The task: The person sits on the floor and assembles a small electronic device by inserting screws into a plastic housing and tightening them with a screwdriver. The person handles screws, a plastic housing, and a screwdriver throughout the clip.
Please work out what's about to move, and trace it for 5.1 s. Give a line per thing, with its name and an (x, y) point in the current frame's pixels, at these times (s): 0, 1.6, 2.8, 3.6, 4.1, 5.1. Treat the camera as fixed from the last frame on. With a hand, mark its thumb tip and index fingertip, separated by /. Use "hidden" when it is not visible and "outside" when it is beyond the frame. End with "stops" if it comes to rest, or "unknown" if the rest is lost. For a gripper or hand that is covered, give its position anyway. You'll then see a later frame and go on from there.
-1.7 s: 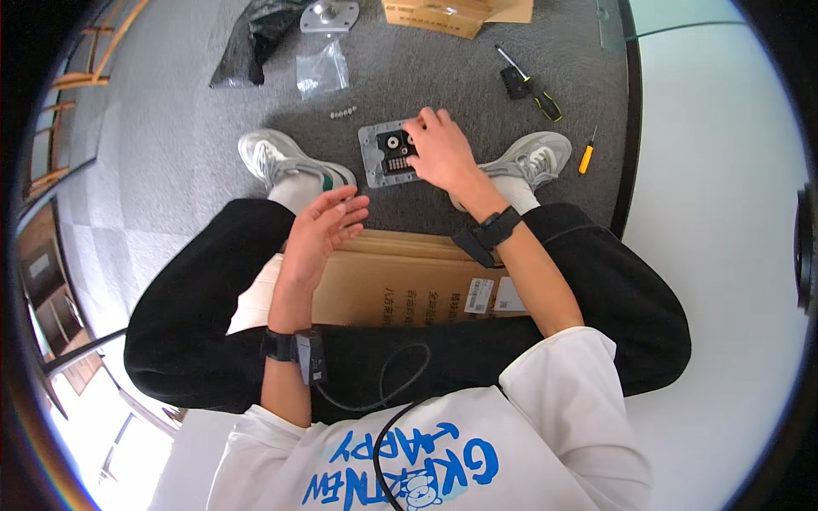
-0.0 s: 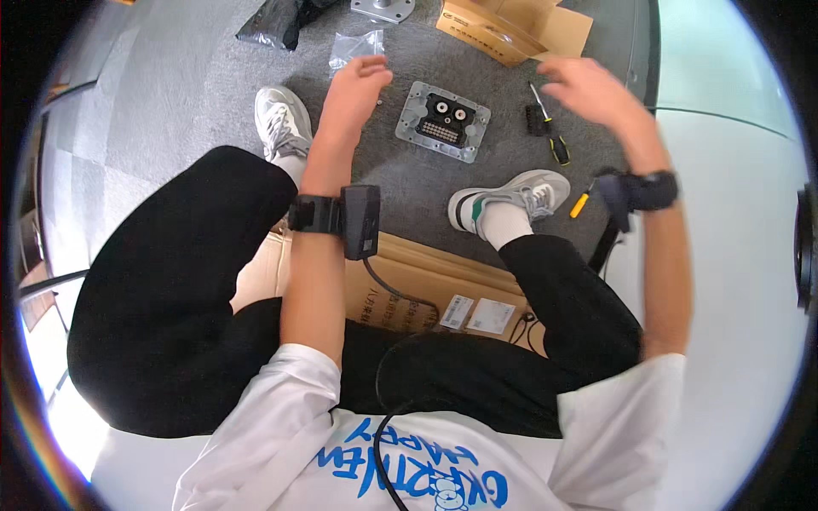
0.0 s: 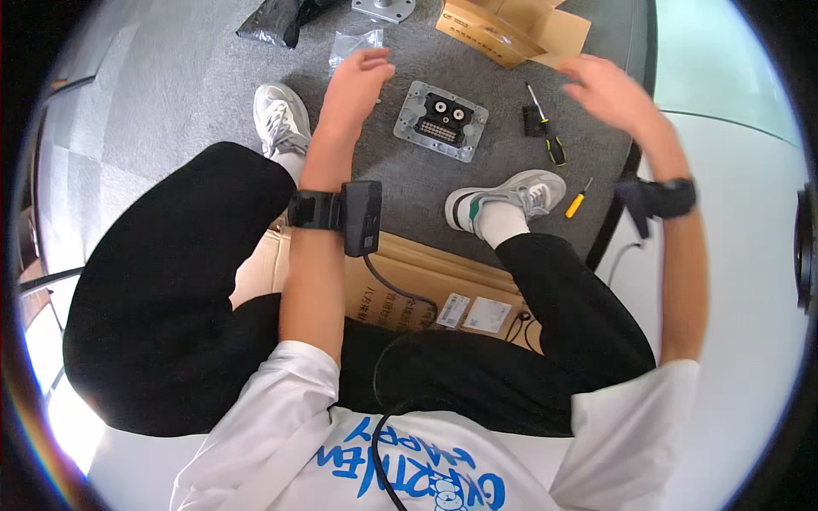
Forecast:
gray plastic housing: (441, 121) (450, 123) (451, 118) (460, 122) stops
black perforated insert: (533, 121) (531, 143) (459, 134) (464, 137) (462, 135) (456, 133)
left hand: (390, 69)/(386, 55) (426, 137)/(404, 124) (442, 129)/(421, 125) (449, 131)/(416, 128) (452, 131)/(415, 126) (441, 123)/(420, 120)
right hand: (567, 93)/(559, 75) (540, 157)/(540, 130) (465, 147)/(468, 123) (468, 134)/(496, 126) (465, 136)/(500, 130) (469, 134)/(502, 123)

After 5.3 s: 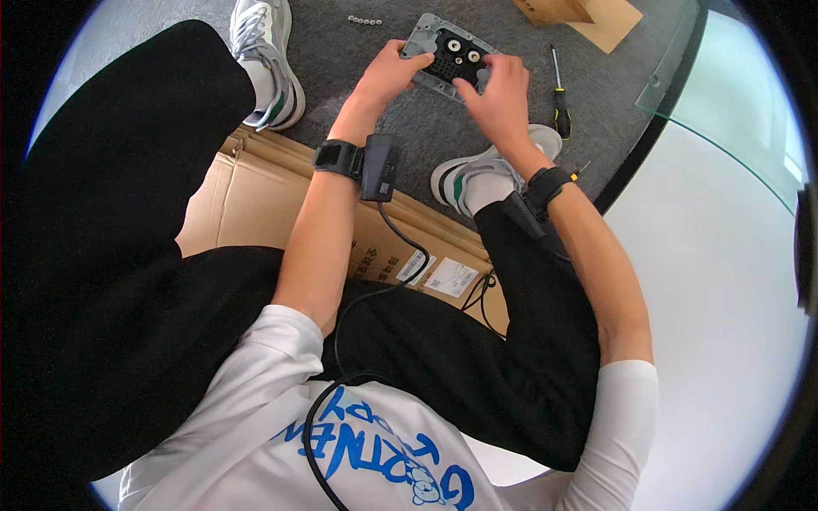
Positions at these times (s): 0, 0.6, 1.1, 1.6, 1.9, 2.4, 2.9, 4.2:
left hand: (433, 54)/(410, 47) (421, 52)/(415, 48) (418, 52)/(416, 51) (419, 53)/(416, 50) (431, 54)/(415, 49) (441, 66)/(404, 49) (439, 63)/(413, 56) (447, 78)/(445, 60)
right hand: (458, 84)/(488, 60) (462, 88)/(464, 62) (461, 85)/(462, 62) (461, 87)/(459, 62) (462, 86)/(455, 70) (469, 78)/(496, 62) (462, 78)/(501, 70) (456, 66)/(446, 85)

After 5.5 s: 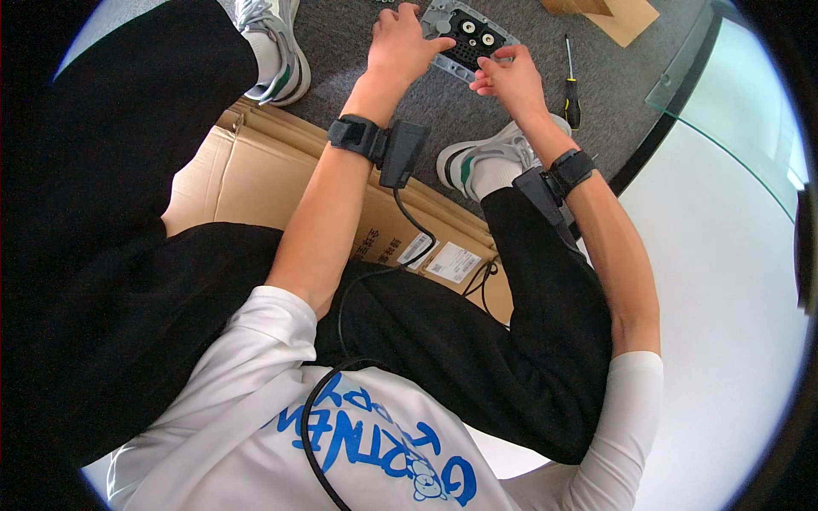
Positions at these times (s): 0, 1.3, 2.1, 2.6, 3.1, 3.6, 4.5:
left hand: (443, 41)/(409, 5) (454, 43)/(420, 11) (447, 41)/(413, 15) (452, 51)/(415, 17) (447, 50)/(411, 18) (421, 24)/(404, 17) outside
right hand: (478, 58)/(492, 55) (470, 59)/(505, 59) (469, 57)/(490, 66) (458, 57)/(498, 66) (454, 61)/(502, 65) (492, 46)/(484, 62) (582, 73)/(568, 84)

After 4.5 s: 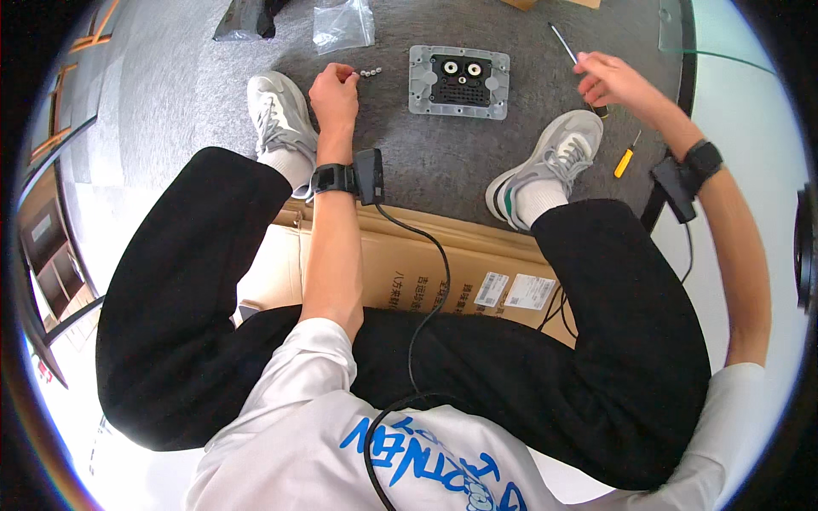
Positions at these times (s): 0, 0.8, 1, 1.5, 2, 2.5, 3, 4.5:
small silver screw: (355, 74) (455, 67) (496, 69) (497, 79) (494, 99) (491, 102) hidden hidden
left hand: (354, 75)/(348, 72) (430, 49)/(427, 37) (480, 56)/(479, 50) (481, 67)/(482, 61) (359, 49)/(366, 44) (362, 53)/(368, 47) (367, 60)/(371, 54) (557, 199)/(552, 184)
right hand: (577, 55)/(575, 72) (528, 71)/(521, 59) (496, 77)/(492, 67) (502, 78)/(503, 72) (501, 98)/(502, 93) (496, 99)/(499, 97) (494, 101)/(500, 99) (503, 48)/(514, 46)

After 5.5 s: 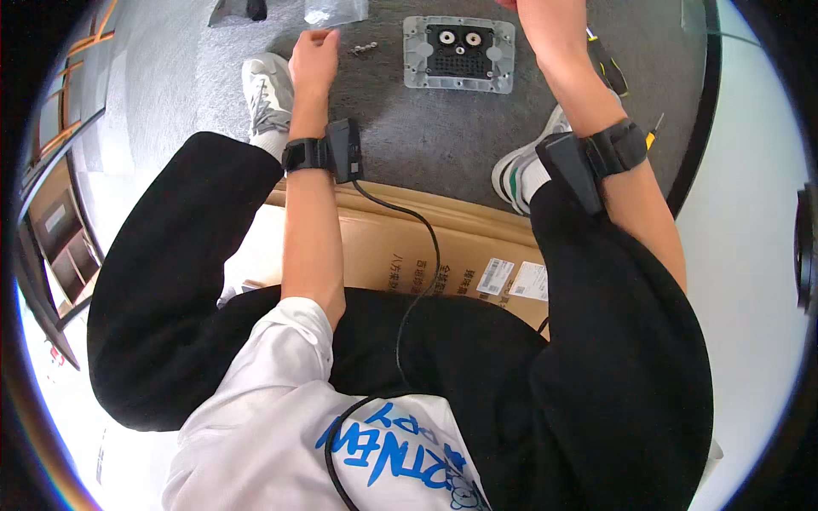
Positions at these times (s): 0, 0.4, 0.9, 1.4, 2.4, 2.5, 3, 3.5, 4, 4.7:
small silver screw: (357, 50) (350, 48) (344, 69) (409, 59) (423, 68) (426, 71) (420, 69) (418, 70) hidden hidden
left hand: (343, 29)/(334, 34) (348, 49)/(341, 47) (349, 62)/(343, 61) (404, 58)/(401, 53) (418, 66)/(409, 55) (418, 69)/(409, 55) (414, 68)/(408, 58) (412, 66)/(405, 56) (385, 52)/(380, 44) (345, 47)/(348, 39)

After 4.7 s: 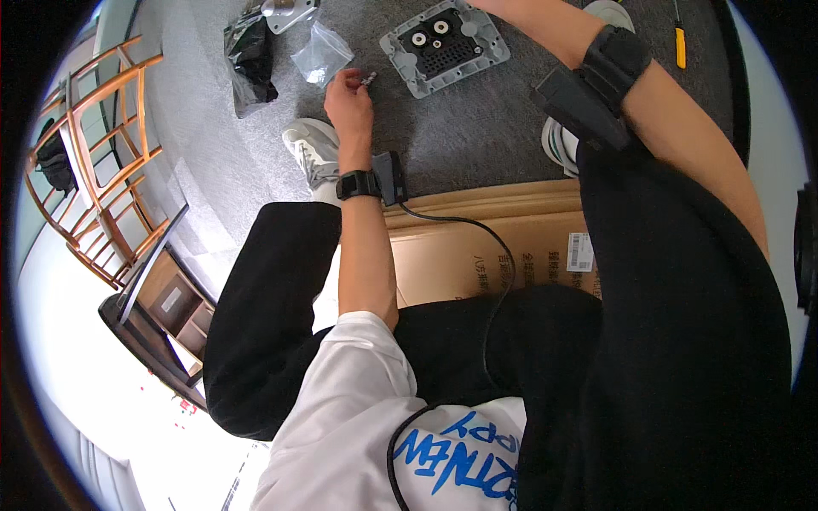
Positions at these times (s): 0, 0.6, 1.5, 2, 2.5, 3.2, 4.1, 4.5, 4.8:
small silver screw: (364, 83) (343, 70) (392, 37) (397, 43) (399, 44) (402, 42) hidden hidden hidden
small silver screw: (369, 79) (369, 79) hidden hidden hidden hidden (367, 83) (373, 83) (349, 65)
left hand: (360, 85)/(358, 77) (340, 75)/(341, 72) (388, 43)/(387, 39) (391, 44)/(388, 40) (392, 43)/(390, 43) (400, 41)/(396, 46) (370, 85)/(356, 83) (370, 86)/(360, 84) (349, 63)/(343, 66)

